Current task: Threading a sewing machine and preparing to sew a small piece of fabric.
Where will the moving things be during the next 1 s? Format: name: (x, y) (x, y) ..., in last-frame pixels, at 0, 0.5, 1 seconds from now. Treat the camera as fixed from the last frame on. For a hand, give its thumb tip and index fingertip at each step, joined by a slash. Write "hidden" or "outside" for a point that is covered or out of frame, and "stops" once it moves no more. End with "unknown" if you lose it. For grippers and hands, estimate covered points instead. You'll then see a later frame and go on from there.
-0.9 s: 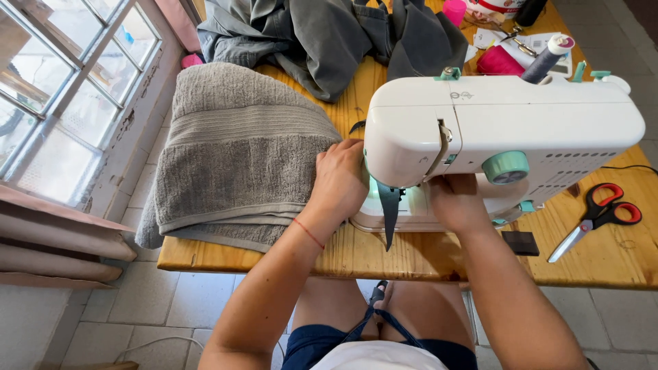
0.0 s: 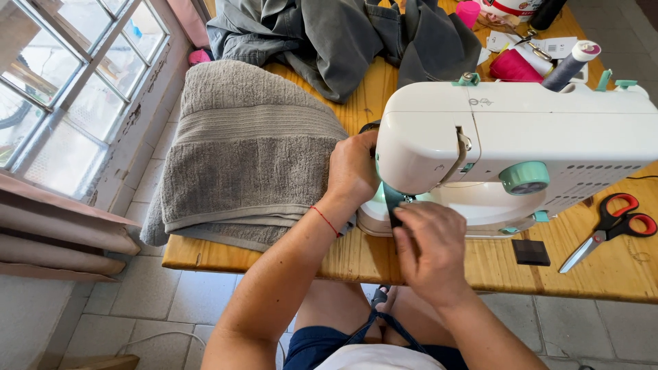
small dark gray fabric piece: (391, 193) (352, 138) (275, 136)
left hand: (379, 158)/(387, 156) (334, 118)/(334, 116) (247, 114)/(256, 115)
right hand: (395, 228)/(396, 212) (341, 245)/(345, 212) (367, 215)/(363, 182)

